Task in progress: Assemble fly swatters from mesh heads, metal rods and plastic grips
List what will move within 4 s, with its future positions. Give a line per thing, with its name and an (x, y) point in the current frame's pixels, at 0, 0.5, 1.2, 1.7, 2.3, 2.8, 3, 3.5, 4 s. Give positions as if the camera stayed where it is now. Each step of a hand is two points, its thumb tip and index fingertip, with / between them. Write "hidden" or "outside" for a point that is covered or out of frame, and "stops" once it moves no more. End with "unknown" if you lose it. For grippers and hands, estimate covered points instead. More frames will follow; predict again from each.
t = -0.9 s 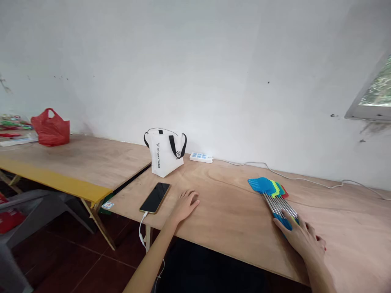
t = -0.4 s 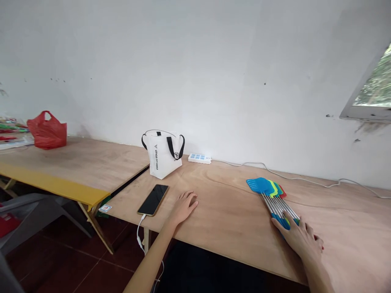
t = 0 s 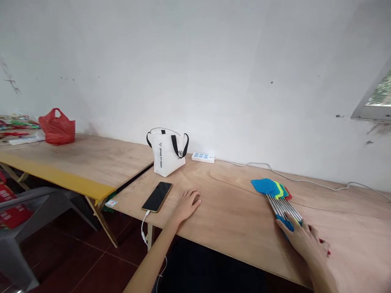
bunch of blue fly swatters: (272, 202) (272, 202) (270, 203) (269, 205) (264, 203) (267, 202) (262, 199) (215, 191) (219, 211)
left hand: (200, 200)/(200, 197) (200, 201)/(200, 197) (200, 201)/(200, 197) (199, 200)/(201, 196) (199, 201)/(201, 197) (200, 201)/(201, 197) (199, 201)/(200, 197) (183, 177)/(203, 183) (209, 207)/(217, 206)
right hand: (280, 218)/(288, 212) (279, 218)/(284, 214) (279, 218)/(285, 216) (275, 222)/(288, 223) (271, 220)/(276, 209) (263, 205)/(266, 201) (254, 202)/(258, 199) (220, 200)/(210, 189) (224, 214)/(213, 214)

